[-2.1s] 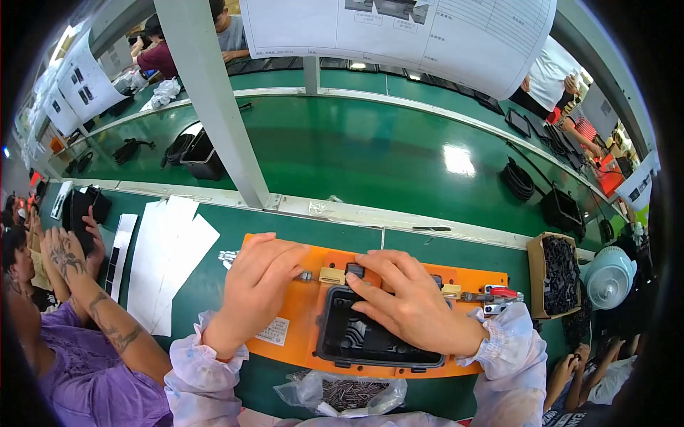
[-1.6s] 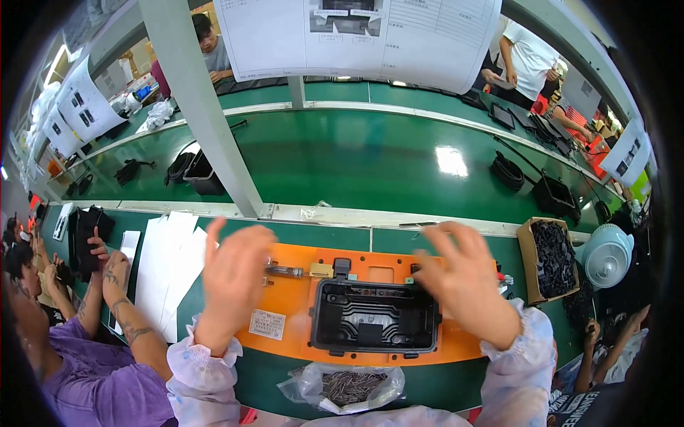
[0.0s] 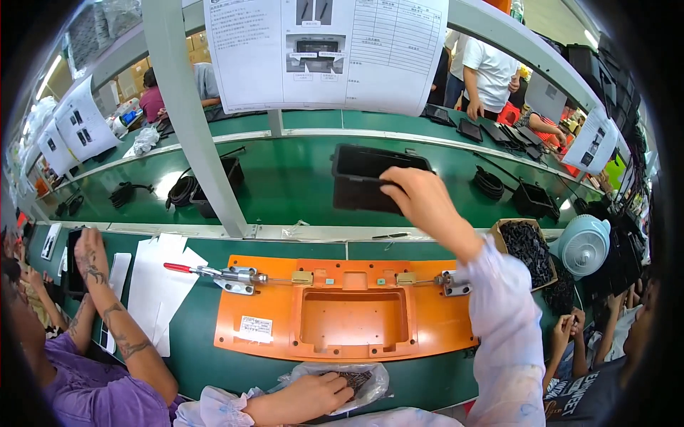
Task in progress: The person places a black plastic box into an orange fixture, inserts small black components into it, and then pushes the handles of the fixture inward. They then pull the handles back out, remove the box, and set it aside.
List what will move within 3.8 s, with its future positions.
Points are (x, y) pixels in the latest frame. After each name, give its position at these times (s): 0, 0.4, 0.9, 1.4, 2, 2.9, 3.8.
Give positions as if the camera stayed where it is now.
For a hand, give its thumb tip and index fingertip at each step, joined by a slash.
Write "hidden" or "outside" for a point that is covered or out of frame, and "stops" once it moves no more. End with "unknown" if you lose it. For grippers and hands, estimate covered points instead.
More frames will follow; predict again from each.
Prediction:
black plastic box: (379, 179) (377, 178) (451, 183) stops
black plastic box: (219, 187) (219, 187) (219, 187) (219, 187) (219, 187) (219, 187) (277, 181)
left hand: (335, 403)/(342, 396) (331, 404)/(336, 398) (319, 396)/(324, 389) (298, 281)/(293, 276) (293, 287)/(295, 280) (389, 292)/(404, 280) (284, 194)/(270, 192)
right hand: (385, 189)/(385, 179) (377, 188)/(379, 180) (522, 259)/(521, 251) (495, 306)/(496, 301) (495, 310)/(496, 306) (478, 321)/(484, 313) (468, 306)/(473, 299)

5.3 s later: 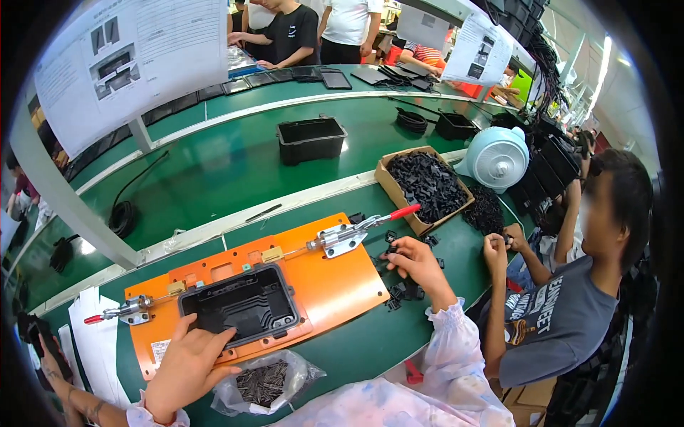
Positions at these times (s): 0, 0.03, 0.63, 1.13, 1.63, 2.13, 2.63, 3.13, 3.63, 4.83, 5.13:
black plastic box: (239, 309) (238, 308) (242, 311) (242, 311) (243, 314) (243, 313) (246, 312) (247, 313) (246, 314) (254, 314) (255, 314)
small black plastic latch: (391, 251) (390, 251) (206, 269) (196, 280) stops
small black plastic latch: hidden hidden hidden hidden hidden hidden (276, 224) (279, 222) (268, 247) (265, 256) (265, 255)
left hand: (237, 374)/(230, 337) (237, 373)/(230, 336) (295, 397)/(306, 379) (202, 332)/(195, 311) (195, 312)/(186, 286) (208, 311)/(202, 287) (209, 306)/(207, 290) (208, 304)/(207, 288) (206, 304)/(204, 287) (267, 290)/(270, 268) (265, 289)/(269, 266)
right hand: (390, 258)/(390, 249) (391, 257)/(390, 249) (232, 263)/(218, 259) (232, 280)/(206, 273) (235, 286)/(220, 272) (235, 245)/(213, 237) (276, 226)/(263, 212) (282, 223)/(270, 209) (269, 251)/(258, 245) (405, 197)/(409, 178) (429, 201)/(425, 192)

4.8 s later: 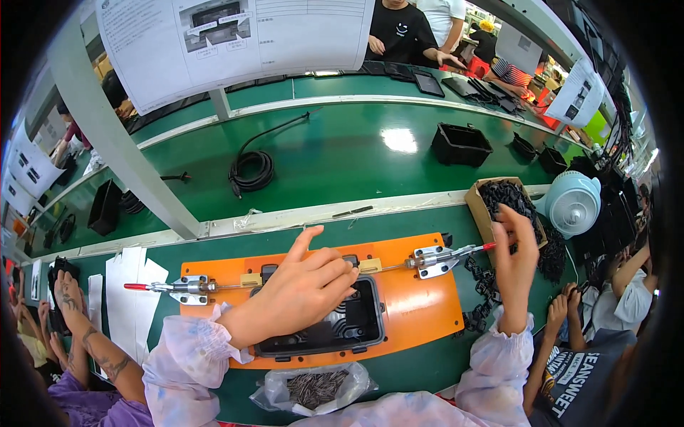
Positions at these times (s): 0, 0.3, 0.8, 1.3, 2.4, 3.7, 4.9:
black plastic box: (324, 318) (326, 318) (322, 318) (316, 317) (318, 317) (313, 313) (394, 142)
red-handled toggle clamp lever: (135, 286) (135, 286) (135, 286) (135, 286) (174, 272) (134, 287) (135, 285)
red-handled toggle clamp lever: (488, 246) (492, 245) (458, 239) (426, 254) (426, 254) (500, 245) hidden
left hand: (344, 295)/(354, 275) (342, 294)/(354, 272) (349, 295)/(359, 274) (196, 253)/(179, 222) (179, 272)/(175, 251) (161, 317)/(152, 304) (319, 395)/(331, 386)
right hand: (496, 228)/(503, 210) (510, 234)/(507, 223) (460, 226)/(454, 224) (336, 294)/(310, 267) (290, 297)/(275, 283) (448, 268)/(451, 256) (403, 150)/(403, 142)

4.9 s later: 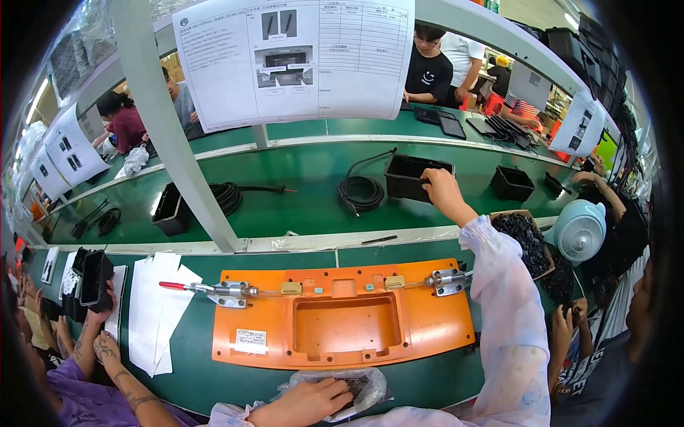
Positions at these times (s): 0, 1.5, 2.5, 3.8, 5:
black plastic box: (418, 179) (467, 189) stops
small black plastic latch: hidden hidden hidden (499, 286) (362, 270)
left hand: (336, 405)/(348, 397) (328, 400)/(333, 396) (335, 402)/(336, 397) (326, 298)/(335, 288) (363, 408)/(371, 399)
right hand: (425, 187)/(425, 180) (479, 290)/(485, 285) (460, 308)/(466, 303) (502, 282)/(499, 273) (370, 263)/(360, 256)

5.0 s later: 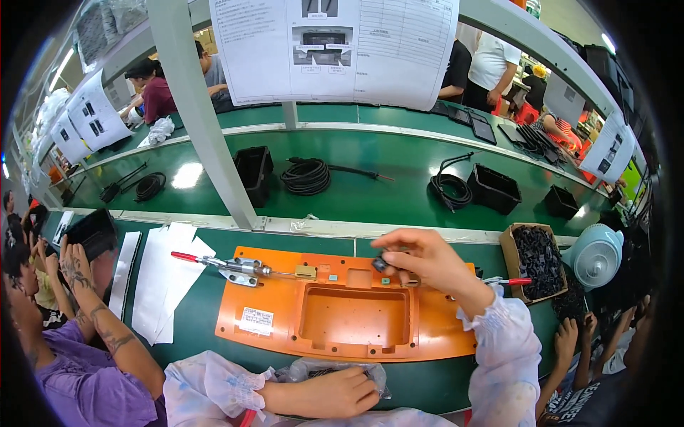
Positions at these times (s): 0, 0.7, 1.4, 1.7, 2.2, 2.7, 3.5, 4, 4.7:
black plastic box: (253, 174) (259, 166) (293, 152) (306, 226) (345, 307) (349, 310) (346, 314) (358, 313) (364, 312)
small black plastic latch: (381, 263) (372, 250) (387, 237) (404, 223) (406, 215) (387, 227) (322, 267) stops
small black plastic latch: hidden hidden hidden hidden hidden hidden hidden (398, 234) (424, 225)
left hand: (358, 403)/(369, 395) (284, 178)/(279, 181) (273, 163)/(273, 156) (276, 278)/(285, 251) (329, 356)/(349, 328) (331, 351)/(353, 327) (354, 366)/(362, 339) (340, 311)/(331, 280) (323, 297)/(328, 279)
right hand: (389, 256)/(380, 248) (370, 252)/(367, 245) (389, 231)/(383, 234) (406, 228)/(400, 216) (407, 212)/(395, 202) (390, 226)/(377, 217) (323, 272)/(317, 255) (389, 241)/(375, 231) (415, 232)/(415, 225)

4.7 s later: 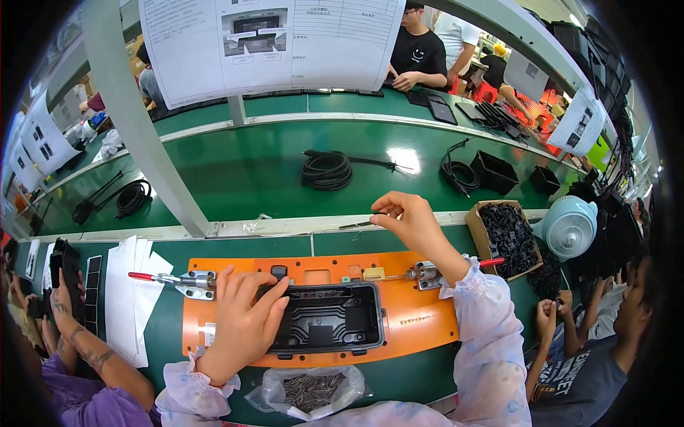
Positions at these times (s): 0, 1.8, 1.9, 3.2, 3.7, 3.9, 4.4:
red-handled toggle clamp lever: (492, 262) (492, 262) (492, 262) (488, 262) (486, 272) (502, 265) (424, 271)
small black plastic latch: (381, 213) (357, 263) (358, 266) (352, 268) (350, 277) (351, 277) (359, 272)
left hand: (282, 303)/(284, 284) (334, 292)/(347, 276) (336, 291)/(348, 275) (337, 294)/(349, 282) (336, 311)/(350, 291) (339, 310)/(350, 293) (348, 306)/(360, 288)
right hand: (372, 221)/(371, 214) (350, 265)/(343, 246) (353, 262)/(347, 243) (502, 253)/(500, 251) (504, 253)/(489, 248) (523, 245)/(514, 235) (399, 278)/(393, 256)

